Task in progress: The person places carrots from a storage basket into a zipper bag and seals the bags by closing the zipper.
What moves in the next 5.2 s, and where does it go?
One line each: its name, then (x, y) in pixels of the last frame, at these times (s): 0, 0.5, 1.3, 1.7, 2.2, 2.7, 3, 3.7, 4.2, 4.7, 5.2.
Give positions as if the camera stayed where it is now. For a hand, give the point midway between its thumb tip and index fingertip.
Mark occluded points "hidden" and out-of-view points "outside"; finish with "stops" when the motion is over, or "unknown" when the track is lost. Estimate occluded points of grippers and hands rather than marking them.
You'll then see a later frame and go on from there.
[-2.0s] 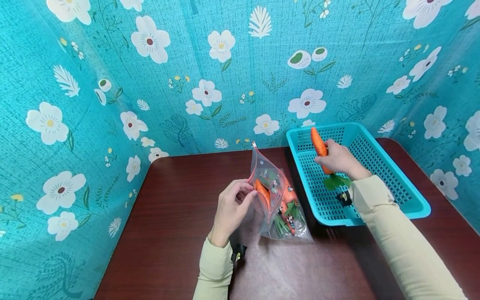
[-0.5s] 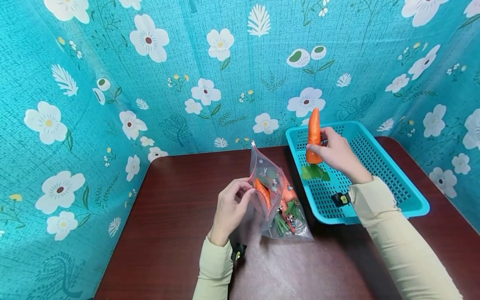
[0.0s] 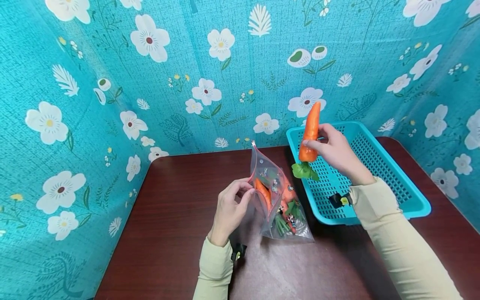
orange carrot with green leaves: (311, 133) (308, 131) (292, 133) (283, 138) (279, 140) (277, 145) (276, 149) (270, 164) (267, 176) stops
right hand: (312, 136) (309, 132) (292, 135) (283, 140) (280, 140) (277, 148) (275, 153) (271, 166) (270, 164) (282, 169) (289, 155)

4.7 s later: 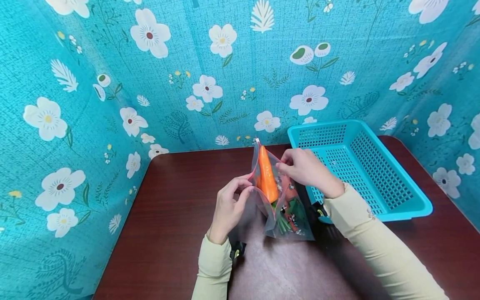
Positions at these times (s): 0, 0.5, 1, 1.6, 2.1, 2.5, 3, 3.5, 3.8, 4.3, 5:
clear zipper bag with cartoon prints: (281, 198) (280, 190) (280, 189) (282, 190) (283, 195) (283, 195) (268, 189) (261, 190) (257, 194) (250, 194) (246, 197)
orange carrot with green leaves: (267, 176) (268, 175) (267, 176) (268, 179) (265, 181) (266, 183) (266, 183) (263, 182) (261, 183) (254, 183) (255, 190)
left hand: (257, 189) (252, 186) (251, 185) (255, 187) (259, 188) (262, 181) (257, 185) (228, 173) (222, 171) (212, 171) (204, 171)
right hand: (284, 168) (291, 153) (291, 151) (282, 155) (273, 167) (273, 165) (277, 153) (270, 155) (275, 149) (293, 140) (290, 154)

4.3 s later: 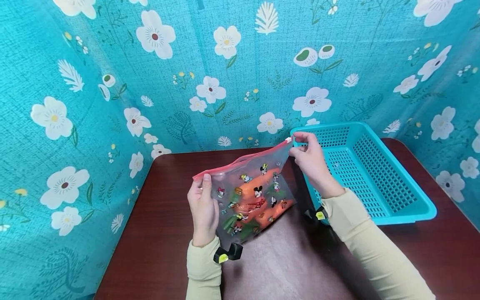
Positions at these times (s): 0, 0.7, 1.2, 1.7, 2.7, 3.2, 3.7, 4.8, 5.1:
orange carrot with green leaves: (257, 184) (258, 191) (259, 191) (262, 192) (261, 192) (259, 192) (263, 193) (270, 198) (273, 197)
left hand: (215, 172) (207, 172) (202, 163) (199, 162) (197, 160) (194, 159) (195, 158) (286, 160) (291, 162)
right hand: (296, 141) (293, 155) (298, 159) (299, 160) (298, 158) (297, 158) (298, 159) (295, 163) (296, 164)

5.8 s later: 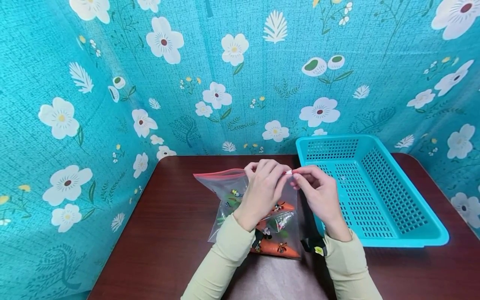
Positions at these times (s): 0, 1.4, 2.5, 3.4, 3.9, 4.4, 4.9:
clear zipper bag with cartoon prints: (255, 212) (255, 211) (258, 207) (256, 203) stops
orange carrot with green leaves: (275, 208) (273, 207) (271, 202) (264, 197) stops
left hand: (295, 174) (294, 171) (280, 168) (256, 167) (239, 165) (229, 165) (223, 165)
right hand: (298, 174) (300, 172) (307, 170) (307, 170) (309, 170) stops

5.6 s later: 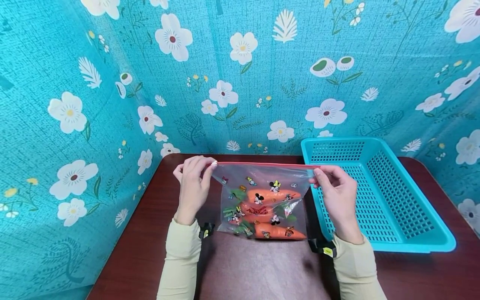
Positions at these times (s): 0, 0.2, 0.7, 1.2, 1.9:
clear zipper bag with cartoon prints: (263, 202) (264, 202) (265, 202) (271, 209) (250, 199)
orange carrot with green leaves: (271, 197) (272, 197) (274, 197) (282, 203) (260, 197)
left hand: (220, 164) (217, 164) (215, 163) (237, 182) (215, 180)
right hand: (320, 170) (320, 170) (322, 170) (323, 171) (295, 169)

